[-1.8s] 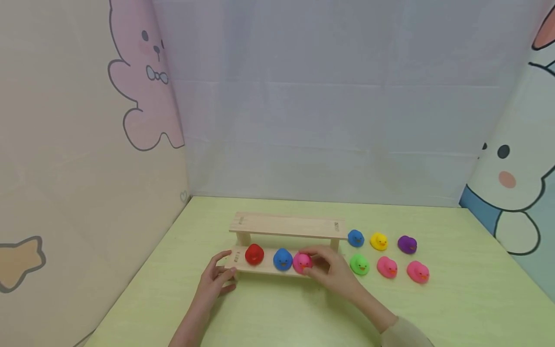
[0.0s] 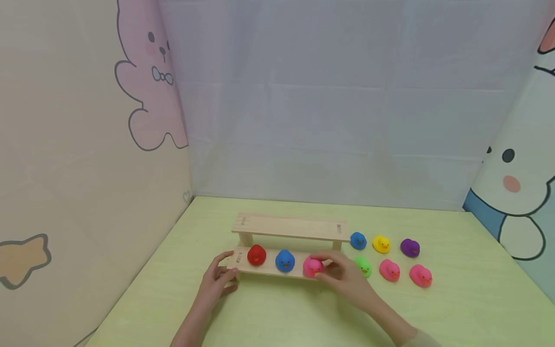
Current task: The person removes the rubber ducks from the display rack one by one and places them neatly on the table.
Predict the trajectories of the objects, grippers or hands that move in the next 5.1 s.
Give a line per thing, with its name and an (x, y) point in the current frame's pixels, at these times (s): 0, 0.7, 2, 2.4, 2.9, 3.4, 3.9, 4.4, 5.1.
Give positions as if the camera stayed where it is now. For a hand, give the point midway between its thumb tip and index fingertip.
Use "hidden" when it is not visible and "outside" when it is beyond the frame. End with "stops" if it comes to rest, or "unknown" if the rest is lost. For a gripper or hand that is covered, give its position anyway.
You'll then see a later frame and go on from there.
pink rubber duck: (313, 268) (341, 278) (364, 297) stops
right hand: (312, 265) (341, 278) (364, 298) (362, 297) (344, 281) (311, 271) (288, 260) (283, 260) (284, 260)

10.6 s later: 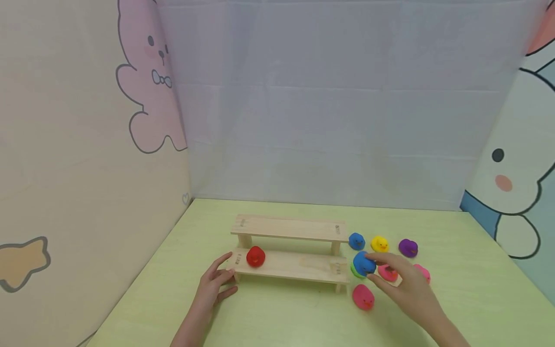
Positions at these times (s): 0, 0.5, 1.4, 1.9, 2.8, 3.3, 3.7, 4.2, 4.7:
blue rubber duck: (364, 264) (384, 274) (393, 299) stops
right hand: (366, 267) (385, 278) (393, 304) (396, 305) (366, 274) (315, 255) (278, 248) (254, 249) (251, 255)

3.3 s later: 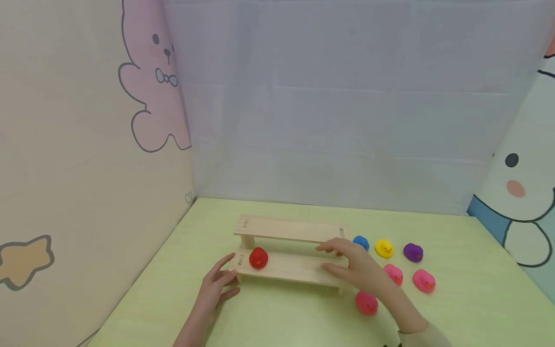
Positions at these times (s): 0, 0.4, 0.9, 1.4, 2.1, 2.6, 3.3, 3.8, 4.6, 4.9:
red rubber duck: (258, 258) (258, 258) (258, 258) (258, 258) (258, 258) (258, 259) (259, 258) (273, 262) (328, 261) (354, 263)
right hand: (318, 259) (281, 250) (257, 251) (253, 257) (254, 257) (255, 257) (256, 257) (270, 262) (328, 263) (355, 265)

